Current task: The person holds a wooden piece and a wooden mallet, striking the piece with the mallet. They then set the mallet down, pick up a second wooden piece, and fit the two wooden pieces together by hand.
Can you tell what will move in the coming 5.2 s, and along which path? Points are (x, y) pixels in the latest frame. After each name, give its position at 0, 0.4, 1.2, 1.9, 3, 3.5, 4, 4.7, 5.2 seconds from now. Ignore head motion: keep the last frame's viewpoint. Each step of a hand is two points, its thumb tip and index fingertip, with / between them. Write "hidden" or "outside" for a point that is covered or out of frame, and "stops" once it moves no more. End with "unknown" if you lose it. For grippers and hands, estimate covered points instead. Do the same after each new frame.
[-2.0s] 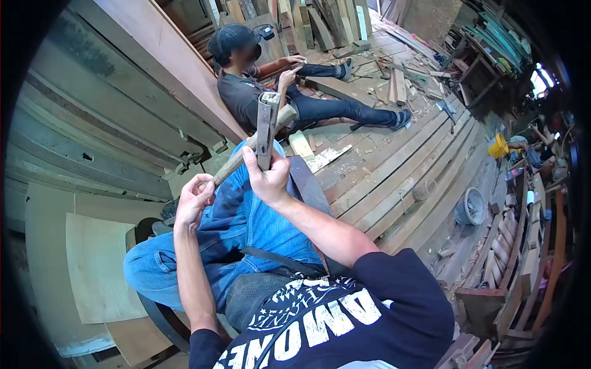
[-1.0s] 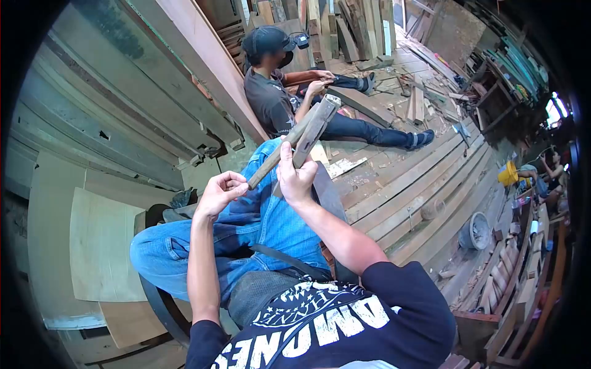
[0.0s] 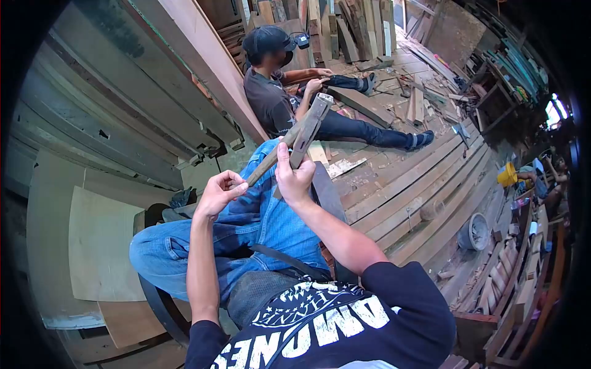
slim rounded wooden stick: (279, 152) (279, 153) (277, 153) (277, 152) (277, 152) (277, 154) (277, 155) (272, 156) (265, 160)
left hand: (246, 186)/(241, 182) (246, 185)/(243, 183) (248, 188)/(243, 186) (249, 187)/(244, 186) (249, 188)/(244, 187) (249, 189)/(243, 187) (250, 190)/(243, 187) (252, 195)/(256, 190) (252, 176)/(259, 187)
right hand: (280, 145)/(278, 141) (280, 146)/(278, 141) (278, 147)/(275, 146) (278, 147)/(275, 147) (278, 145)/(277, 155) (279, 146)/(275, 156) (279, 145)/(275, 155) (279, 146)/(273, 151) (286, 141)/(280, 145)

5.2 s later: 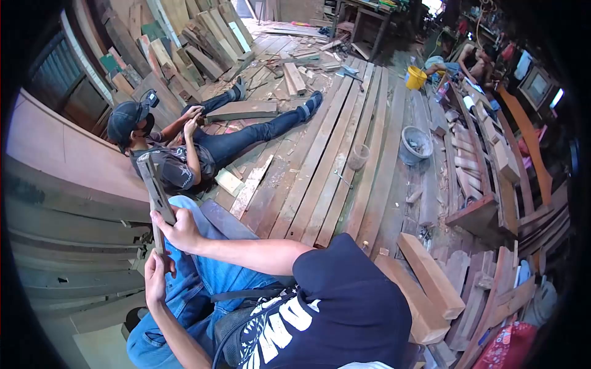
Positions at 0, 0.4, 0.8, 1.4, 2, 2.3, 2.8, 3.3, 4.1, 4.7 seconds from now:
slim rounded wooden stick: (158, 232) (164, 227) (210, 237) (231, 243) (234, 242) (234, 242) (231, 252) (232, 256) (234, 256) (236, 261)
flat dark wooden block: (161, 201) (163, 199) (228, 232) (251, 234) (251, 233) (250, 242) (256, 229) (263, 218) (272, 227) (270, 242)
left hand: (156, 252)/(170, 256) (162, 250)/(174, 251) (206, 258)/(200, 242) (223, 264)/(219, 246) (226, 264)/(223, 248) (233, 266)/(225, 248) (234, 265)/(224, 249) (236, 268)/(226, 248) (230, 278)/(232, 254) (243, 270)/(234, 257)
right hand: (153, 212)/(156, 216) (159, 214)/(167, 214) (232, 239)/(226, 212) (256, 247)/(234, 224) (258, 244)/(236, 225) (264, 254)/(241, 237) (268, 237)/(244, 219) (277, 227)/(255, 207) (284, 242)/(263, 221) (284, 250)/(258, 232)

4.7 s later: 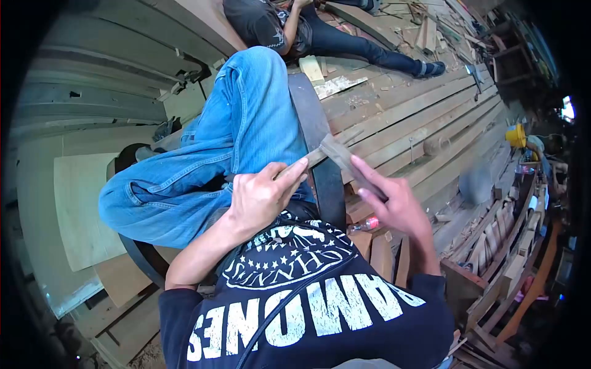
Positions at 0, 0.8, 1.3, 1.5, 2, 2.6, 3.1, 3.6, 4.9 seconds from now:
flat dark wooden block: (356, 172) (370, 165) (363, 176) (367, 171) (361, 178) (372, 150) (364, 162) (360, 164) (372, 158)
right hand: (362, 191)/(355, 154) (380, 188)/(371, 149) (376, 197)/(362, 160) (379, 195)/(364, 158) (371, 198)/(357, 160) (376, 179)/(369, 142) (364, 178)/(359, 142) (361, 180)/(356, 144) (366, 185)/(365, 148)

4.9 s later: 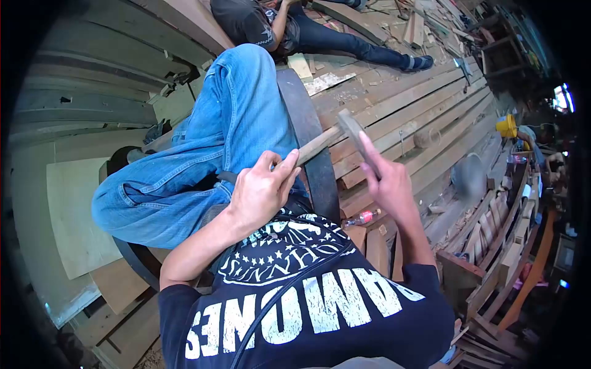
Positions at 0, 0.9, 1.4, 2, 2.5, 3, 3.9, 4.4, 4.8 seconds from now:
flat dark wooden block: (363, 149) (383, 137) (359, 146) (349, 156) (331, 160) (352, 146) (343, 165) (340, 175) (368, 153)
left hand: (295, 174)/(298, 154) (289, 176)/(295, 153) (280, 184)/(297, 158) (282, 182)/(300, 154) (294, 172)/(292, 152) (295, 170)/(295, 149) (296, 173)/(294, 153) stops
right hand: (358, 175)/(355, 139) (382, 150)/(382, 121) (361, 168)/(357, 134) (348, 170)/(347, 136) (341, 178)/(334, 146) (351, 162)/(347, 132) (349, 180)/(343, 152) (353, 193)/(341, 165) (366, 177)/(361, 147)

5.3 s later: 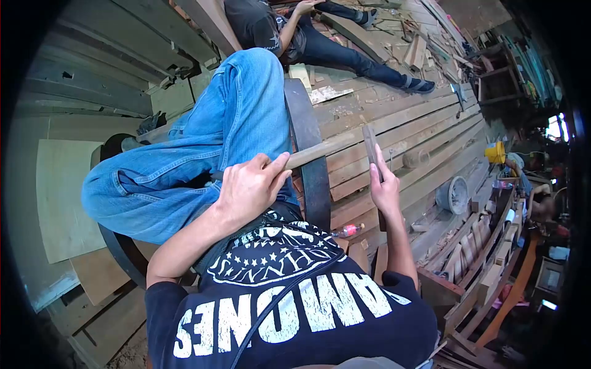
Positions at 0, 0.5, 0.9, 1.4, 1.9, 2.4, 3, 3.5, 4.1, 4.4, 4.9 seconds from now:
slim rounded wooden stick: (295, 161) (295, 165) (295, 164) (295, 164) (287, 156) (286, 156) (288, 156) (288, 157) (286, 158) (286, 157) (282, 151)
flat dark wooden block: (374, 161) (367, 154) (357, 153) (333, 167) (364, 148) (347, 159) (343, 160) (338, 171) (347, 159) (354, 151) (372, 136)
left hand: (284, 174)/(287, 156) (281, 181)/(294, 156) (291, 178)/(296, 157) (290, 178)/(293, 158) (282, 169)/(283, 149) (283, 169)/(283, 148) (283, 172)/(284, 150) (282, 172)/(283, 150) (282, 174)/(284, 151) (282, 171)/(284, 149) (273, 165)/(282, 143)
right hand: (372, 167)/(376, 146) (367, 161)/(373, 136) (357, 161)/(361, 136) (335, 184)/(333, 152) (360, 163)/(369, 133) (346, 177)/(348, 144) (341, 181)/(341, 143) (348, 185)/(342, 147) (353, 179)/(347, 143) (359, 174)/(355, 139) (363, 144)/(378, 117)

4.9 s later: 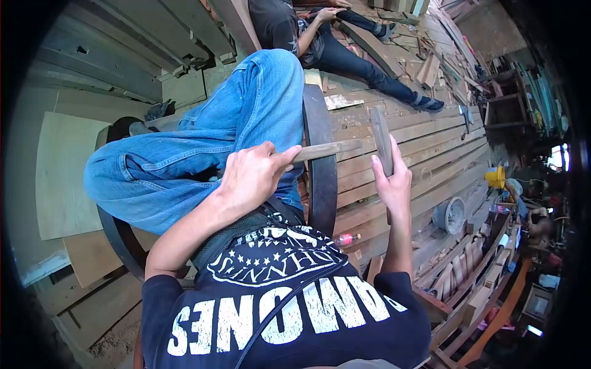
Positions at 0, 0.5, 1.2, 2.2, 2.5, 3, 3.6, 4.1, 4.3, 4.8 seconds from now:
slim rounded wooden stick: (297, 155) (308, 149) (333, 138) (315, 156) (316, 156) (315, 154) (316, 158) (316, 159) (315, 158) (304, 145)
flat dark wooden block: (384, 150) (359, 159) (362, 175) (350, 164) (339, 177) (353, 166) (333, 172) (342, 176) (346, 171) (378, 111)
left hand: (286, 168)/(298, 148) (282, 149)/(298, 134) (336, 105)/(325, 23) (303, 163)/(308, 147) (308, 167)/(307, 160) (306, 161)/(298, 165) (308, 170)/(309, 155) (304, 170)/(308, 150) (306, 167)/(310, 147) (293, 155)/(299, 136)
right hand: (374, 157)/(392, 133) (349, 171)/(353, 164) (341, 197)/(343, 191) (351, 180)/(354, 151) (343, 194)/(342, 166) (351, 182)/(360, 150) (336, 190)/(334, 162) (349, 191)/(344, 164) (352, 189)/(348, 161) (365, 102)/(368, 105)

